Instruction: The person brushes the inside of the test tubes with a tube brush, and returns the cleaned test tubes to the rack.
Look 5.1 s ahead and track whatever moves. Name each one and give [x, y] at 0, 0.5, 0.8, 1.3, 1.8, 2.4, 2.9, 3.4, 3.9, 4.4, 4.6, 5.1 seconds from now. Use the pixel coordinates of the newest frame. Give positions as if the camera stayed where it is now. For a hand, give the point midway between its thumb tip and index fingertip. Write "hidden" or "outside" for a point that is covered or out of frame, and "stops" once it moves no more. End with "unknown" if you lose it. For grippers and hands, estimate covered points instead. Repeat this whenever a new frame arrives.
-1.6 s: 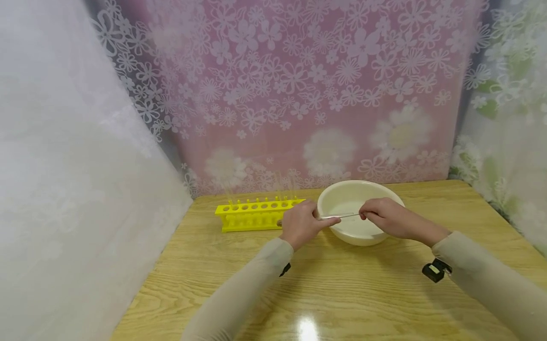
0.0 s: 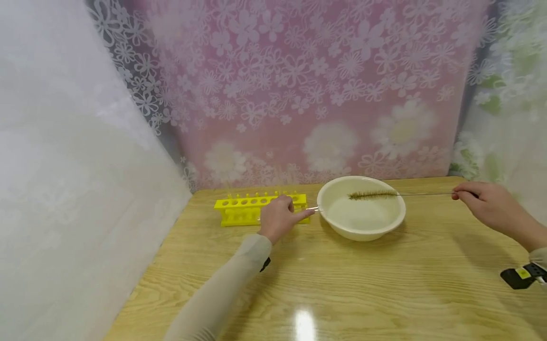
wire tube brush with tan bristles: [405, 194] [406, 197] [406, 199] [405, 200] [405, 203] [403, 204] [399, 205] stops
clear glass test tube: [291, 214] [303, 209] [306, 206] [308, 204] [310, 202] [297, 202] [272, 188] [250, 175] [249, 174] [261, 175] [264, 180] [265, 189]
left hand: [308, 214] [319, 212] [322, 211] [325, 208] [327, 207] [324, 203] [293, 182] [264, 169] [263, 169] [276, 172] [279, 177] [279, 189]
right hand: [456, 190] [459, 191] [459, 190] [457, 192] [457, 193] [454, 193] [447, 193] stops

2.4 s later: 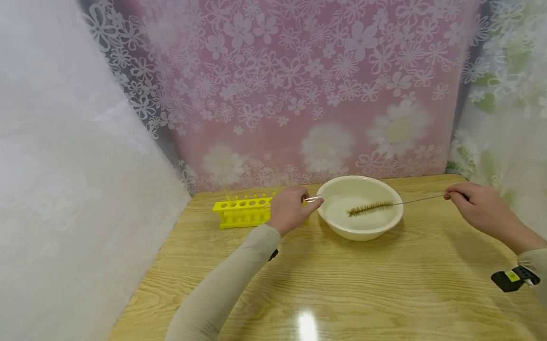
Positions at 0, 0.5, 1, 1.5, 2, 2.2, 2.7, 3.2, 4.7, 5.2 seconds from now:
wire tube brush with tan bristles: [400, 203] [396, 203] [395, 203] [395, 205] [395, 207] [396, 206] [394, 206] [386, 206] stops
clear glass test tube: [295, 203] [269, 189] [247, 176] [246, 175] [259, 176] [261, 181] [262, 190] stops
left hand: [321, 204] [290, 183] [261, 170] [260, 170] [273, 173] [276, 178] [277, 190] [277, 191] [234, 196] [227, 197]
right hand: [450, 191] [443, 191] [441, 191] [442, 192] [442, 193] [444, 193] [440, 192] [429, 193] [424, 194] [424, 192]

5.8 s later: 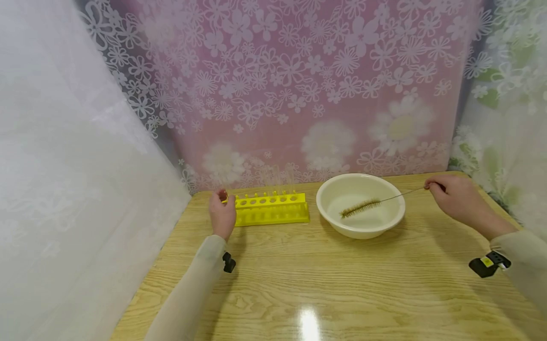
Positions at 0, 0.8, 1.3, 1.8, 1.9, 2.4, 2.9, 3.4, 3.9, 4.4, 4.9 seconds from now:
wire tube brush with tan bristles: [386, 199] [394, 191] [394, 191] [394, 191] [395, 191] [395, 190] [393, 188] [391, 186] [389, 188] [388, 189] [385, 192]
clear glass test tube: [224, 190] [223, 184] [223, 175] [254, 181] [261, 184] [290, 198] [298, 204] [300, 206] stops
left hand: [235, 193] [235, 186] [234, 173] [266, 177] [274, 181] [300, 198] [313, 205] [318, 206] stops
right hand: [431, 184] [440, 175] [441, 174] [442, 174] [442, 174] [443, 174] [442, 174] [441, 175] [438, 178] [437, 179] [432, 181]

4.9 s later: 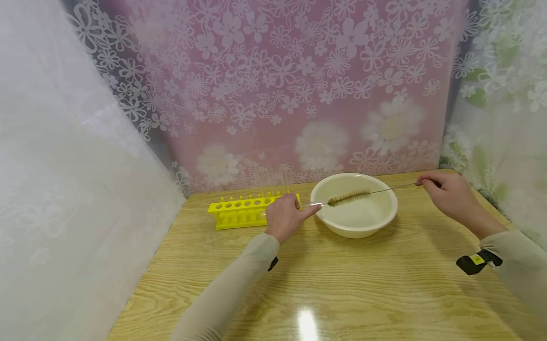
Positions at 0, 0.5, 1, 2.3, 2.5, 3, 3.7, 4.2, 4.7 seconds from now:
wire tube brush with tan bristles: [377, 191] [359, 197] [347, 201] [327, 208] [325, 208] [324, 210] [325, 208] [324, 209] [324, 213]
clear glass test tube: [297, 207] [301, 206] [301, 208] [313, 210] stops
left hand: [314, 210] [319, 209] [323, 211] [334, 213] stops
right hand: [422, 180] [402, 185] [386, 191] [371, 205] [369, 205] [368, 205] [372, 205] [366, 207] [369, 214]

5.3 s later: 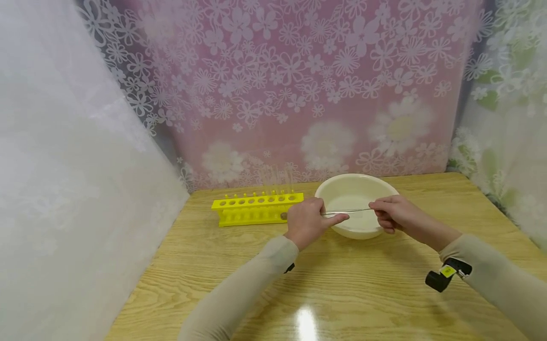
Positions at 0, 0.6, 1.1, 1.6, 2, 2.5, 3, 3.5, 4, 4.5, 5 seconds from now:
wire tube brush with tan bristles: [330, 213] [328, 214] [329, 215] [329, 212] [328, 213] [327, 214] [326, 215] [334, 214] [357, 212] [366, 209] [374, 210]
left hand: [339, 218] [336, 218] [336, 218] [338, 218] [336, 217] [335, 217] [333, 219] [330, 220] [321, 218] [326, 216] [326, 217]
right hand: [380, 209] [377, 213] [377, 219] [379, 212] [374, 214] [373, 217] [374, 221] [380, 220] [401, 214] [410, 210] [419, 211]

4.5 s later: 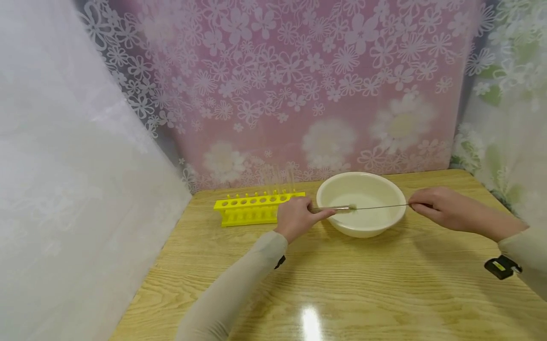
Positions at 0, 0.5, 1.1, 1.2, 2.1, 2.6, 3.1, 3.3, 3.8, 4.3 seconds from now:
wire tube brush with tan bristles: [368, 207] [375, 209] [383, 210] [383, 210] [344, 212] [324, 211] [348, 204] [363, 203] [383, 200] [372, 206]
right hand: [412, 208] [421, 209] [431, 210] [430, 209] [390, 210] [368, 209] [390, 202] [407, 198] [429, 193] [418, 196]

